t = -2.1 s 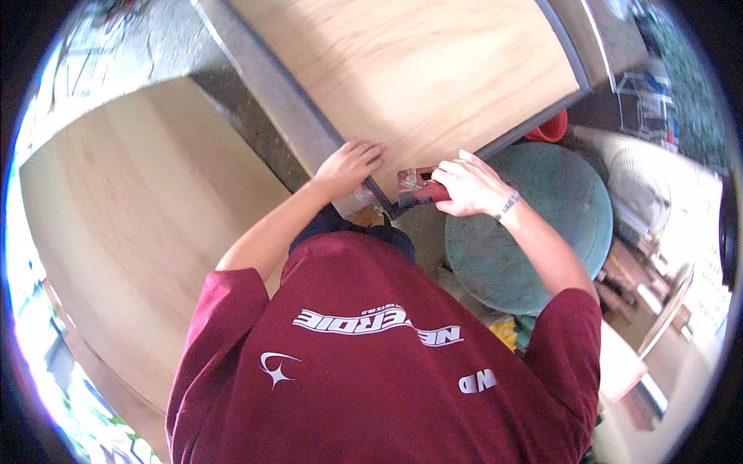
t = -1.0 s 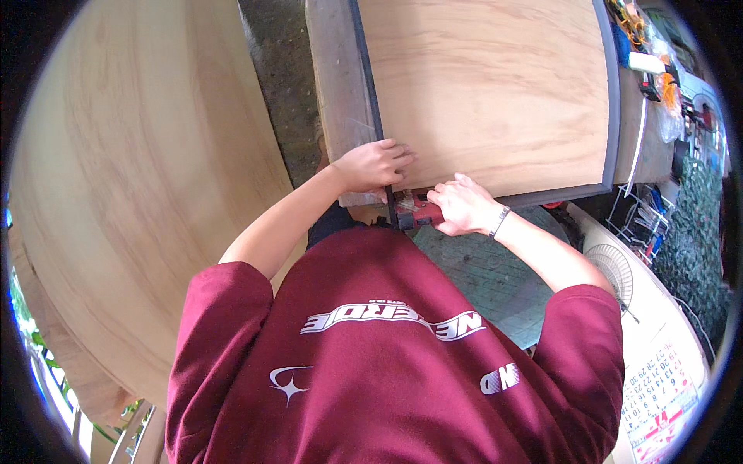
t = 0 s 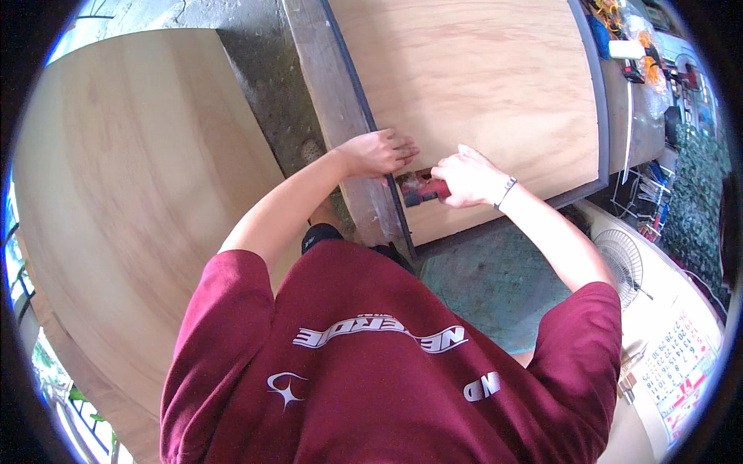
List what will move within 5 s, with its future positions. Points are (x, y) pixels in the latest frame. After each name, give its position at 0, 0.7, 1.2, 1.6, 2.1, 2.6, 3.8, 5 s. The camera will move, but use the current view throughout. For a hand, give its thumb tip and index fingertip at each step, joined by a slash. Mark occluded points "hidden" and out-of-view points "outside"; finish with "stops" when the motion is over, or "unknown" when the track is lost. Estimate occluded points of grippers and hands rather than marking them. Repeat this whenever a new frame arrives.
red point driver (framing stapler): (423, 188) (422, 189) (409, 136) (414, 138) (425, 95) (389, 80) (358, 24) outside
left hand: (385, 175)/(412, 156) (391, 170)/(408, 158) (376, 123)/(390, 115) (377, 132)/(394, 119) (360, 92)/(381, 73) (358, 80)/(367, 69) (337, 26)/(352, 22) outside
right hand: (449, 200)/(445, 180) (448, 194)/(444, 177) (435, 141)/(432, 127) (438, 142)/(439, 132) (448, 106)/(446, 96) (413, 82)/(411, 73) (388, 17)/(388, 15) outside

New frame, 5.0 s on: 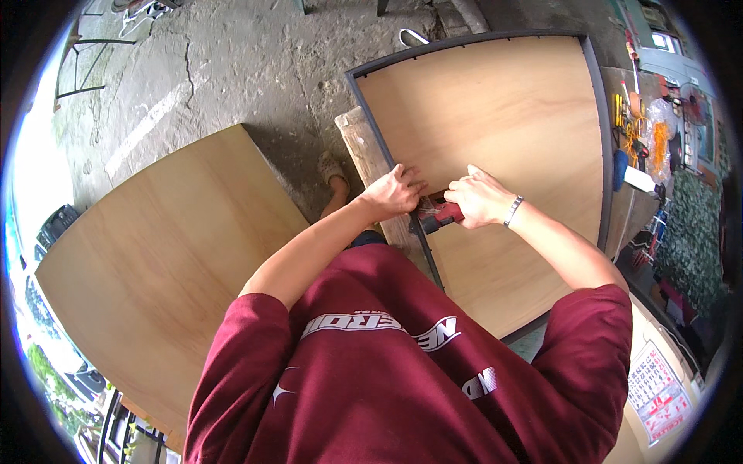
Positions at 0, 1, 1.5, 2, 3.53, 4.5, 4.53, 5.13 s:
red point driver (framing stapler): (440, 213) (423, 158) (424, 157) (414, 92) (410, 378) (362, 370) (364, 372) hidden
left hand: (408, 202)/(411, 192) (388, 155)/(394, 145) (389, 157)/(392, 148) (344, 79)/(364, 83) (290, 42)/(295, 47) (485, 355)/(481, 350) (482, 361)/(478, 355) (507, 343)/(503, 337)
right hand: (461, 214)/(462, 203) (449, 163)/(448, 152) (452, 159)/(452, 149) (442, 102)/(441, 88) (411, 371)/(407, 369) (367, 369)/(363, 366) (369, 371)/(365, 369) (396, 357)/(390, 361)

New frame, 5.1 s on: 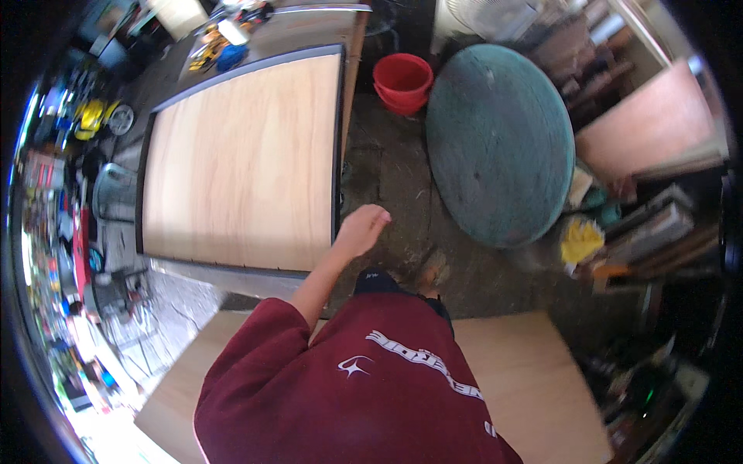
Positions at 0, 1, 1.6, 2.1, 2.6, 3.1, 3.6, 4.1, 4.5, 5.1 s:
red point driver (framing stapler): hidden (443, 81) (316, 59) (329, 60) (331, 63) (312, 76) (327, 93) (318, 95) (317, 131) (321, 131)
left hand: (386, 218)/(383, 219) (365, 128)/(340, 121) (353, 96)/(343, 97) (348, 81)/(344, 85) (349, 81)/(346, 85) (345, 104)/(339, 108) (347, 119)/(342, 121) (344, 122)/(337, 125) (342, 156)/(338, 158) (345, 155)/(340, 159)
right hand: (446, 352)/(448, 361) (439, 81)/(439, 85) (319, 40)/(307, 51) (321, 52)/(318, 62) (316, 55)/(313, 61) (300, 68)/(299, 79) (313, 83)/(309, 91) (303, 87)/(301, 98) (302, 122)/(299, 129) (302, 121)/(303, 132)

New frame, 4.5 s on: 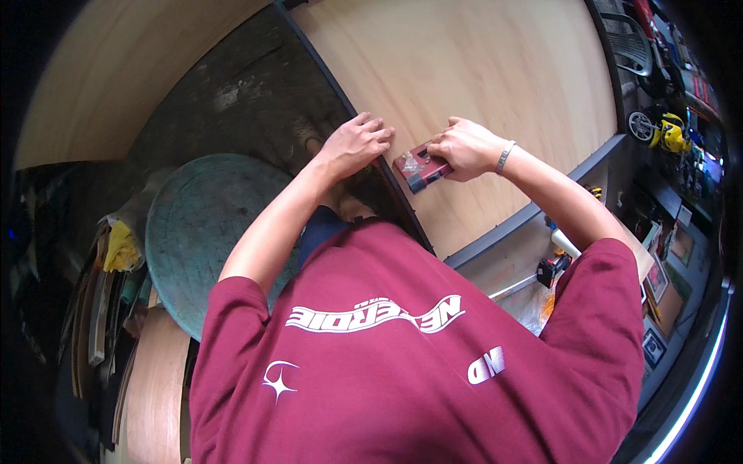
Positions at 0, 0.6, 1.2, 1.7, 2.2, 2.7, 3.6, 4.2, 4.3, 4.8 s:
red point driver (framing stapler): (423, 167) (418, 169) (388, 121) (391, 115) (362, 62) (359, 69) (326, 19) (341, 22) (363, 16) (411, 25)
left hand: (377, 152)/(380, 146) (375, 154)/(379, 147) (349, 111)/(351, 107) (350, 114)/(353, 104) (311, 66)/(338, 79) (314, 75)/(340, 83) (294, 41)/(317, 39) (270, 54)/(283, 73) (233, 78)/(241, 94) (178, 114)/(182, 122)
right hand: (446, 170)/(445, 160) (446, 171)/(439, 159) (416, 118)/(411, 109) (418, 111)/(400, 102) (388, 59)/(373, 53) (387, 65)/(389, 56) (348, 12)/(351, 4) (364, 23)/(364, 14) (381, 21)/(385, 16) (409, 39)/(420, 48)

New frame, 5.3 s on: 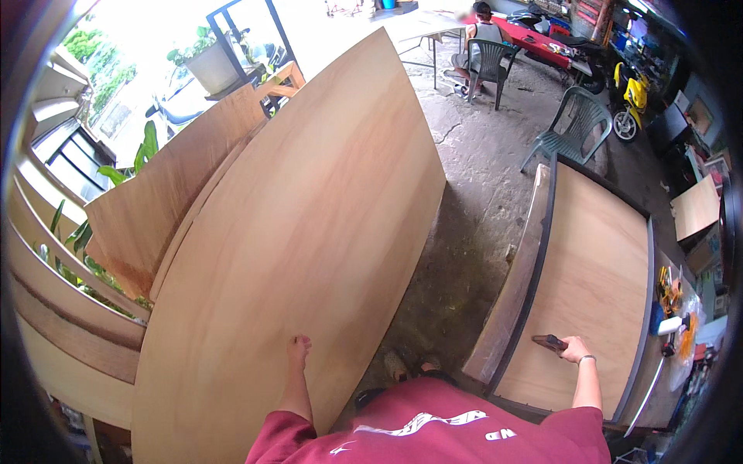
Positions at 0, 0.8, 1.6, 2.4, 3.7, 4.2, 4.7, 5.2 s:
red point driver (framing stapler): (550, 343) (556, 345) (536, 133) (566, 129) (649, 188) (664, 230) (669, 280) (667, 291)
left hand: (304, 336)/(309, 338) (364, 287)/(366, 292) (423, 182)/(421, 191) (504, 121)/(494, 125) (648, 186)/(649, 200) (654, 228)/(665, 234) (660, 279)/(667, 282) (659, 289)/(664, 293)
right hand: (559, 353)/(559, 348) (556, 350)/(559, 354) (534, 138)/(534, 153) (561, 123)/(555, 128) (644, 181)/(641, 189) (642, 219)/(639, 220) (655, 242)/(651, 246) (650, 293)/(647, 295)

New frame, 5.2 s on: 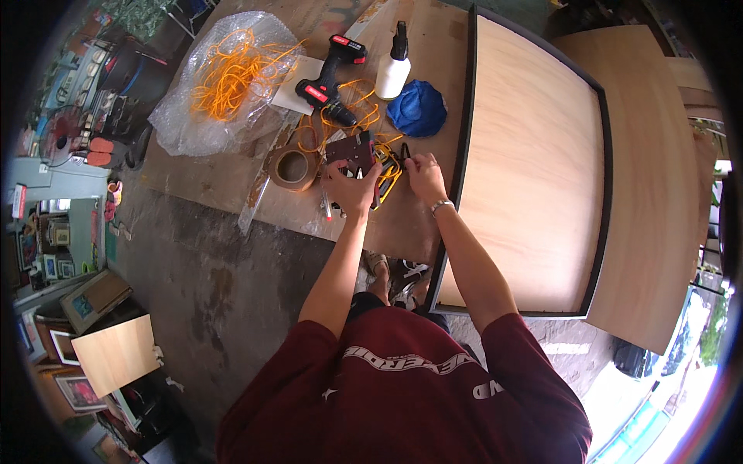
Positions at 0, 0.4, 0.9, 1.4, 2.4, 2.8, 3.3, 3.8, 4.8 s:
brown tape roll: (293, 168) (293, 168) (295, 169) (286, 205) (482, 345) (537, 344) (533, 340) (567, 338) (571, 342)
yellow and black utility knife: (388, 186) (388, 186) (388, 186) (389, 195) (506, 236) stops
yellow tape measure: (382, 155) (413, 160) stops
black picture frame with plywood backing: (532, 168) (532, 168) (532, 168) (532, 168) (532, 168) (532, 168) (532, 168) (511, 199) (502, 185)
left hand: (378, 166)/(343, 165) (377, 167)/(343, 159) (281, 189)/(282, 178) (282, 216)/(279, 211) (468, 292)/(473, 306) (520, 340)/(518, 332) (520, 330)/(517, 329) (553, 336)/(554, 337) (553, 349)/(550, 350)
right hand: (411, 161)/(414, 159) (422, 181)/(426, 180) (413, 191)/(426, 192) (385, 190)/(387, 203) (496, 357)/(488, 333) (529, 355)/(530, 340) (527, 346)/(531, 334) (584, 292)/(582, 296) (579, 272)/(582, 268)

